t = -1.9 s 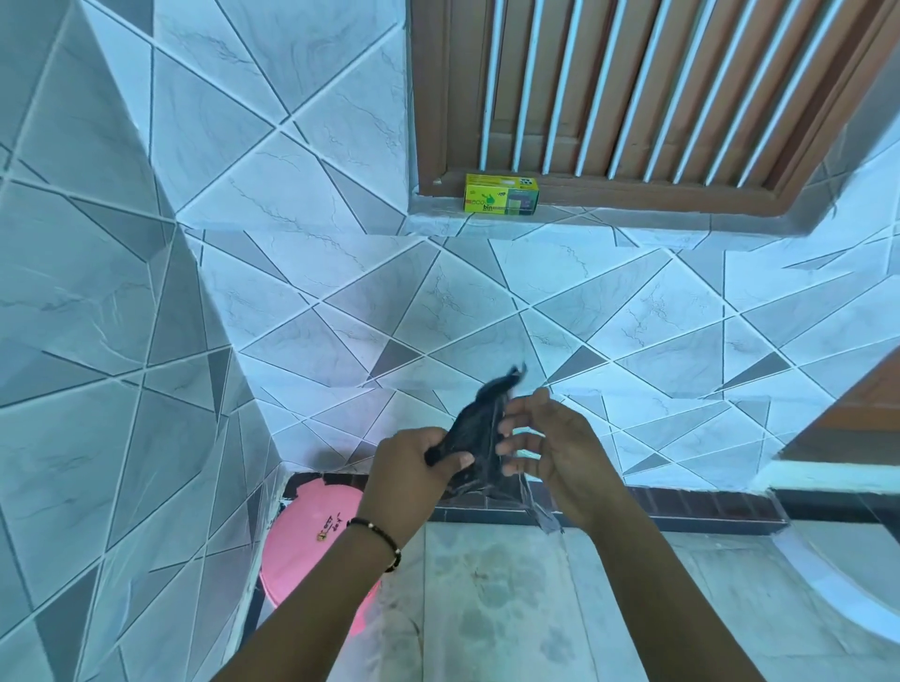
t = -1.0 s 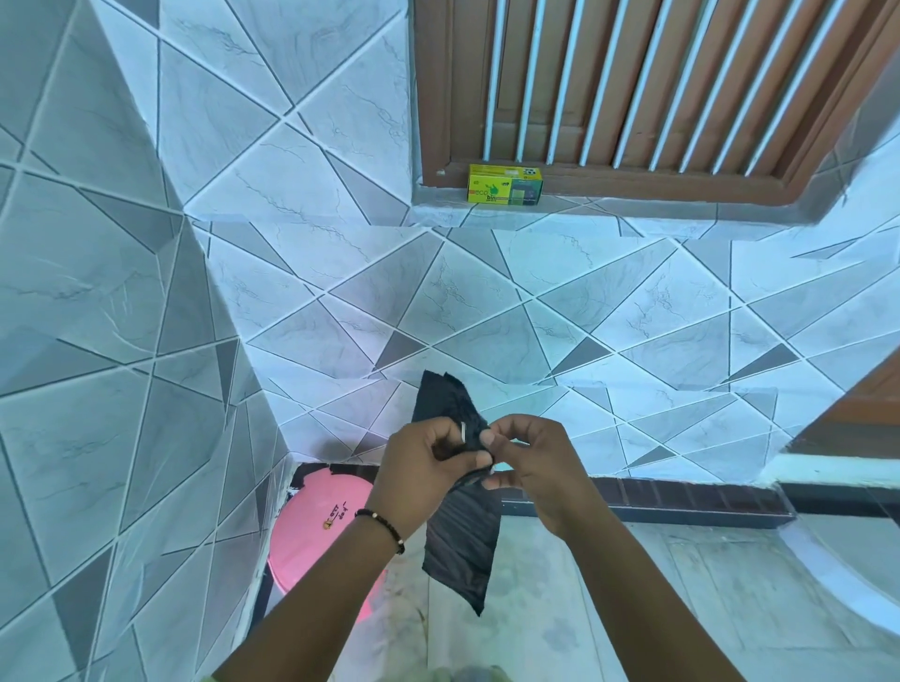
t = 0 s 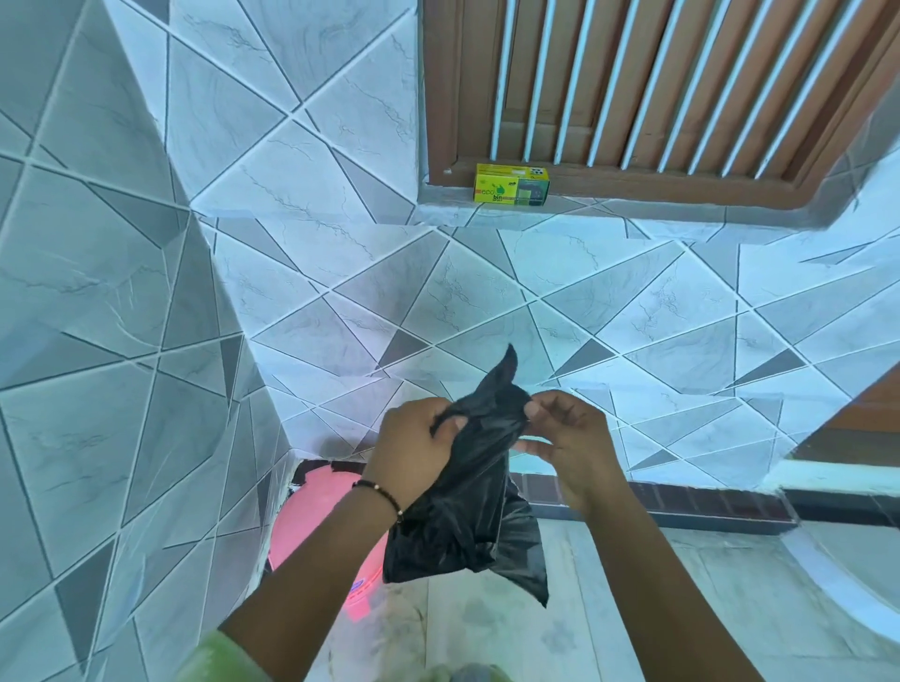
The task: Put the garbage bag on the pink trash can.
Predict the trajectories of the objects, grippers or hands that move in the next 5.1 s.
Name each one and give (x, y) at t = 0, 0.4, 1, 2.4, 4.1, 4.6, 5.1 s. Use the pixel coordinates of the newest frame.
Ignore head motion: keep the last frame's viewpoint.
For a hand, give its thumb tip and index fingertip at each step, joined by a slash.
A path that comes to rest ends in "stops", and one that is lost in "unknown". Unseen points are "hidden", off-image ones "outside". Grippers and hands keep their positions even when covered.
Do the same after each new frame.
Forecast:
black garbage bag: (464, 499) (453, 476) (462, 431) (483, 452) hidden hidden (424, 493)
left hand: (460, 411)/(451, 427) (359, 385)/(368, 385) (340, 405)/(355, 383) (319, 453)/(335, 461) unknown
right hand: (525, 407)/(524, 412) (549, 362)/(558, 364) (555, 396)/(541, 373) (635, 433)/(593, 416) unknown

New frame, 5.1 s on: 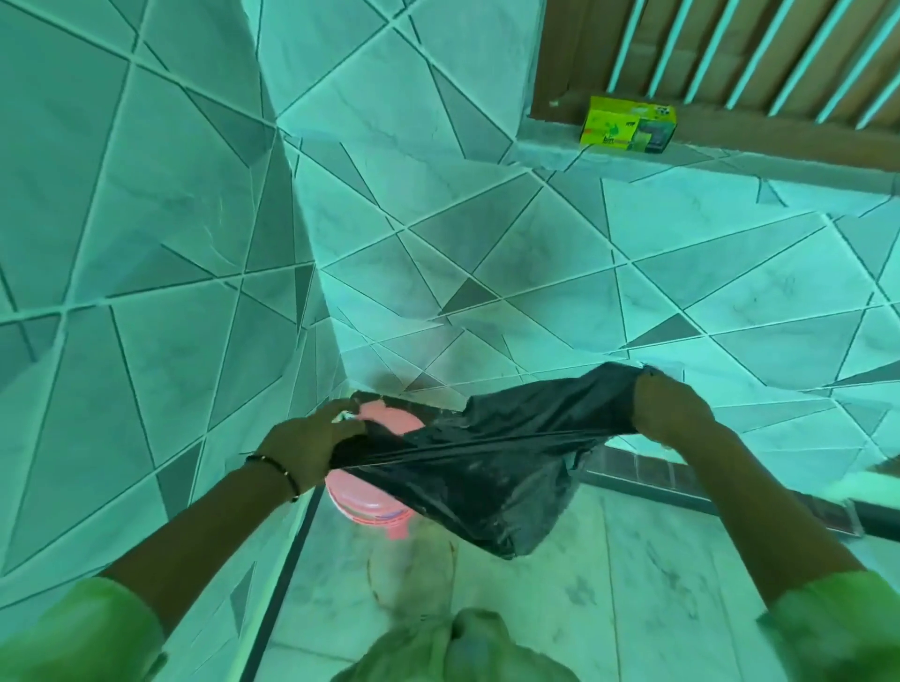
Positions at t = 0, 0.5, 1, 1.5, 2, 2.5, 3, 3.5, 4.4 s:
black garbage bag: (495, 453) (426, 420) (408, 403) (395, 397) (367, 407) (382, 411) (381, 437) (387, 473) (384, 484)
left hand: (310, 406)/(305, 330) (277, 427)/(271, 365) (264, 429)/(260, 368) (258, 423)/(262, 363) (304, 409)/(319, 358) (324, 439)/(318, 404) (348, 454)/(330, 429) (351, 493)/(344, 505) (313, 513)/(321, 502)
right hand: (645, 400)/(640, 390) (576, 406)/(570, 364) (546, 386)/(528, 370) (524, 370)/(508, 353) (418, 380)/(390, 356) (438, 403)/(423, 390) (418, 451)/(412, 442) (427, 470)/(428, 471) (450, 479)/(438, 473)

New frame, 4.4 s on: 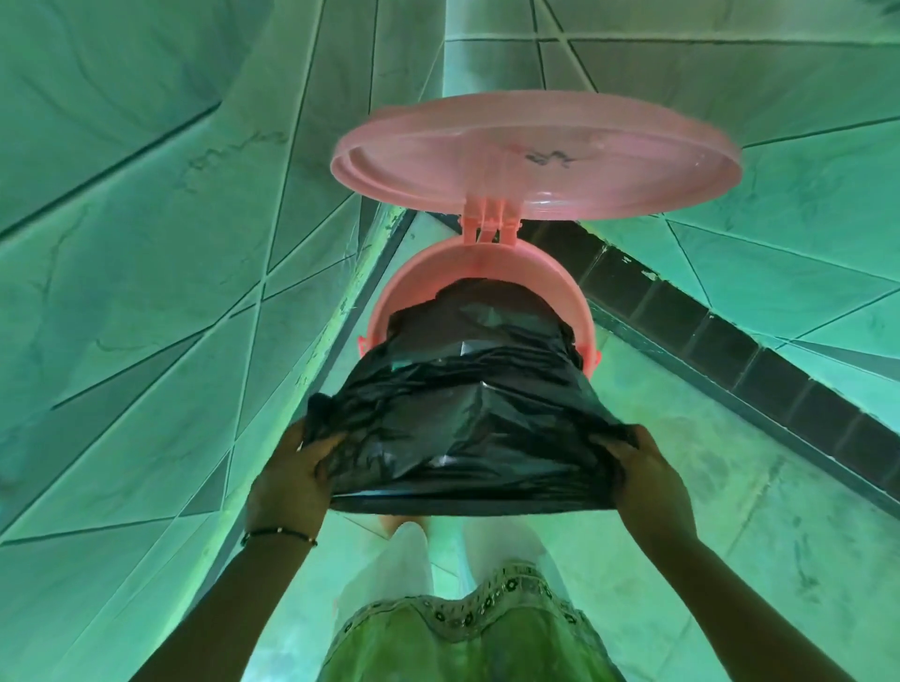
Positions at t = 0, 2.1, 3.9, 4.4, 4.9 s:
black garbage bag: (474, 408) (486, 352) (482, 386) hidden hidden
pink trash can lid: (536, 156) (536, 156) hidden hidden (504, 361)
left hand: (326, 456)/(346, 428) (372, 392)/(367, 360) unknown
right hand: (618, 474)/(592, 440) (619, 347)/(598, 320) unknown

